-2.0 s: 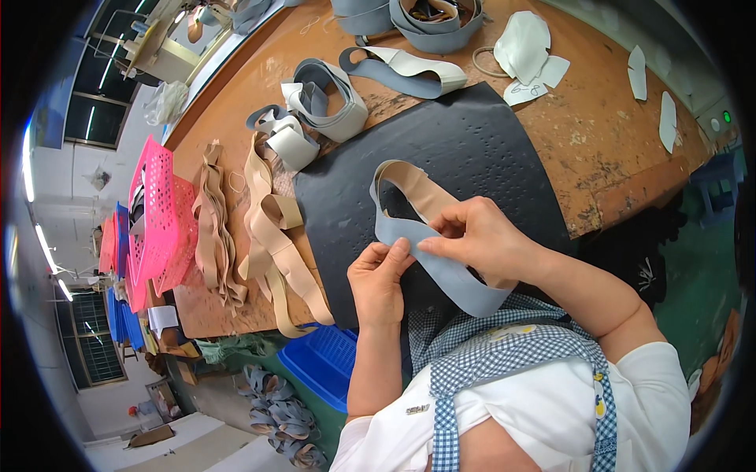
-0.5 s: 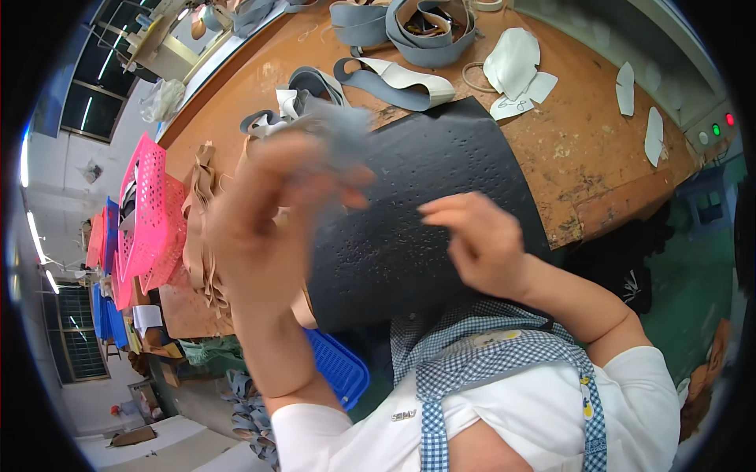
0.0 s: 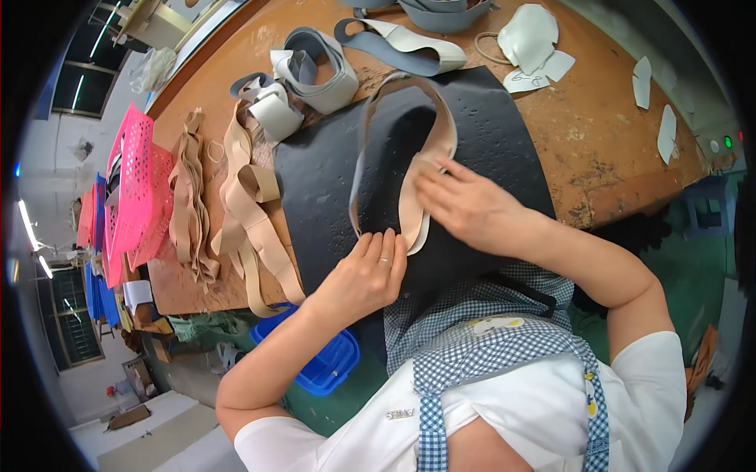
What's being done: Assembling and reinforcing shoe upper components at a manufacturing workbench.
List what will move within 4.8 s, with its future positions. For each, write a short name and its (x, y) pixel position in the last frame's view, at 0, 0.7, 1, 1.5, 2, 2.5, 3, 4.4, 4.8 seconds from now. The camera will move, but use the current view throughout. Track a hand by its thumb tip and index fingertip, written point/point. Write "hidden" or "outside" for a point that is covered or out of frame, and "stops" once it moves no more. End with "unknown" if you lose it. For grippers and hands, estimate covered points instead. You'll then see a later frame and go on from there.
blue shoe upper loop with beige lining: (404, 159) (417, 174) (429, 178) (431, 176) (441, 177) (451, 174) (462, 173) (446, 197) (446, 203)
left hand: (387, 269)/(395, 242) (400, 271)/(405, 248) (391, 260)/(394, 248) (404, 262)/(407, 246) (419, 234)/(409, 212) (429, 229)/(431, 219) (437, 218)/(425, 223) (408, 247)/(403, 249) (402, 255)/(397, 254)
right hand: (447, 220)/(423, 196) (449, 227)/(440, 209) (460, 222)/(452, 207) (458, 221)/(451, 208) (467, 221)/(462, 210) (473, 236)/(463, 213) (470, 234)/(459, 207) (444, 276)/(433, 227) (439, 284)/(427, 240)

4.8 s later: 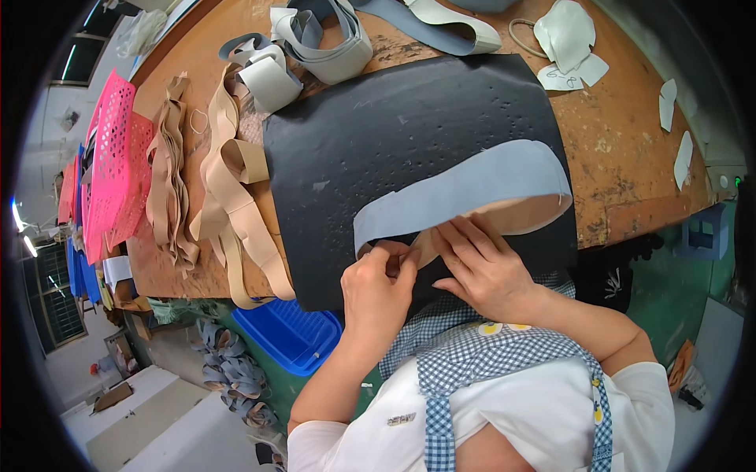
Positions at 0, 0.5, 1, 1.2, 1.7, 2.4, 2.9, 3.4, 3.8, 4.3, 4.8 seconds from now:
blue shoe upper loop with beige lining: (463, 201) (462, 209) (460, 218) (460, 231) (457, 232) (415, 217) (430, 205) (377, 238) (387, 233) (378, 249) (384, 243)
left hand: (409, 253)/(403, 252) (410, 255)/(400, 251) (401, 262)/(395, 263) (399, 262)/(394, 261) (394, 269)/(386, 267) (394, 291)/(401, 264) (442, 282)/(443, 271) (449, 294)/(450, 275) (425, 270)/(422, 266) (428, 290)/(404, 275) (367, 281)/(357, 274)
right hand: (445, 286)/(439, 240) (439, 296)/(429, 251) (438, 298)/(429, 250) (438, 301)/(428, 255) (426, 317)/(407, 270) (470, 286)/(464, 244) (480, 275)/(488, 267) (477, 285)/(468, 267) (471, 284)/(470, 270) (455, 274)/(441, 258) (449, 273)/(425, 259)

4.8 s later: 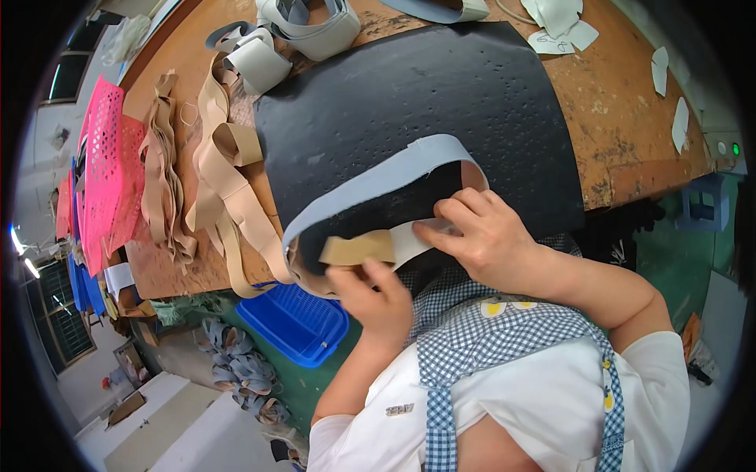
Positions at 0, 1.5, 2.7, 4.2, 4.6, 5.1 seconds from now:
blue shoe upper loop with beige lining: (384, 215) (365, 231) (350, 213) (356, 239) stops
left hand: (369, 256)/(358, 250) (391, 260)/(397, 231) (414, 236)/(400, 219) (391, 268)/(381, 233) (396, 268)/(379, 235) (401, 263)/(388, 226)
right hand: (453, 243)/(428, 228) (419, 253)/(411, 233) (413, 200)/(409, 174) (401, 224)/(405, 217) (409, 216)/(417, 216) (412, 216)/(424, 211)

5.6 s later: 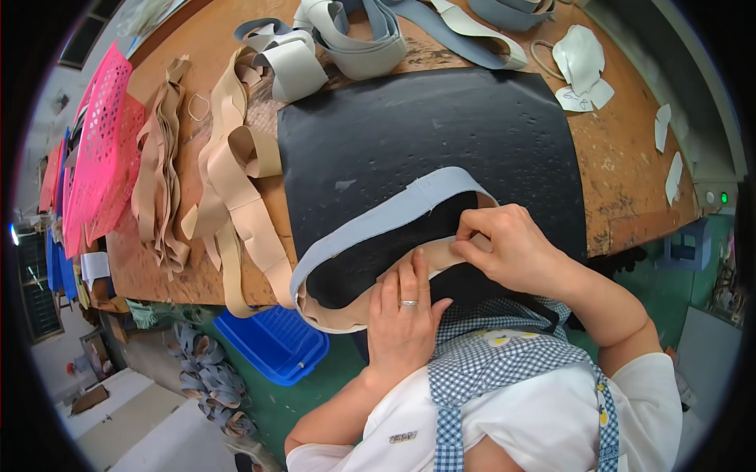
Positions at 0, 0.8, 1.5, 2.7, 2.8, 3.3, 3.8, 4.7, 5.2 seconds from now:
blue shoe upper loop with beige lining: (390, 248) (399, 239) (397, 236) (394, 223) (397, 222) (408, 218) (405, 242) (445, 243) (458, 241)
left hand: (446, 303)/(418, 255) (456, 307)/(449, 252) (463, 301)/(460, 245) (465, 281)/(473, 224) (467, 281)/(472, 225) (408, 304)/(420, 270) (359, 300)/(361, 286) (408, 305)/(408, 308) (404, 297)/(408, 299)
right hand: (460, 245)/(471, 241) (477, 236)/(486, 232) (480, 231)/(491, 230) (505, 221)/(515, 217) (500, 233)/(502, 218) (492, 271)/(481, 236) (451, 275)/(436, 257) (437, 299)/(426, 279) (423, 299)/(419, 286)

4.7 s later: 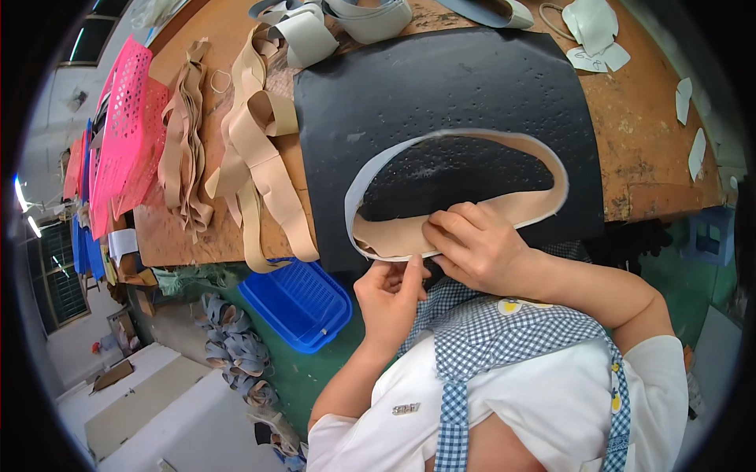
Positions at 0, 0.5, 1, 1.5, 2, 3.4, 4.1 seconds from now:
blue shoe upper loop with beige lining: (456, 196) (469, 194) (475, 200) (454, 208) (458, 200) (445, 177) (454, 212)
left hand: (418, 258)/(419, 262) (414, 249)/(418, 252) (399, 238)/(405, 246) (398, 224)/(384, 219) (377, 178)/(366, 191) (373, 149)/(354, 152) (444, 157)/(422, 154)
right hand: (448, 254)/(436, 230) (433, 251)/(428, 237) (431, 231)/(424, 220) (448, 284)/(420, 267) (407, 143)/(379, 125) (478, 133)/(472, 113) (447, 150)/(452, 151)

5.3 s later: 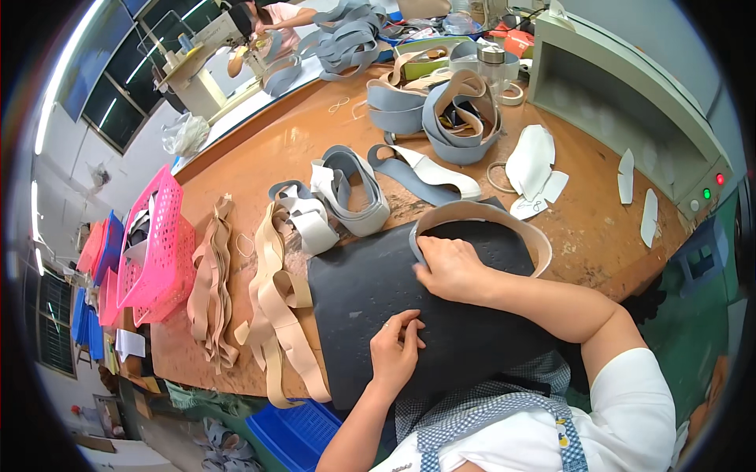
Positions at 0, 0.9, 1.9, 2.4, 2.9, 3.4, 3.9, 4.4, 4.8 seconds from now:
blue shoe upper loop with beige lining: (482, 236) (490, 114) hidden hidden hidden hidden hidden hidden hidden
coiled bundle of blue and beige uppers: (462, 118) (451, 111) (384, 87) (292, 83) (298, 123) (307, 118) stops
stack of blue shoe upper loops: (397, 105) (397, 105) (394, 120) (303, 107) (302, 150) (310, 144) stops
blue shoe upper loop with white inside: (424, 175) (424, 175) (424, 175) (424, 175) (424, 175) (422, 178) (418, 206) (450, 278) (424, 298)
left hand: (414, 324)/(415, 312) (416, 321)/(420, 316) (418, 324)/(423, 319) (419, 329)/(423, 321) (424, 331)/(424, 321) (414, 321)/(420, 316) (387, 291)/(404, 285) (420, 256)/(394, 236) (358, 262)/(347, 234)
right hand: (417, 264)/(427, 250) (448, 136)/(449, 126) (400, 116)/(394, 94) (327, 92)/(316, 80) (318, 142)/(309, 108) (393, 156)/(396, 131) (452, 225)/(430, 199) (457, 362)/(454, 330) (604, 194)/(623, 187)

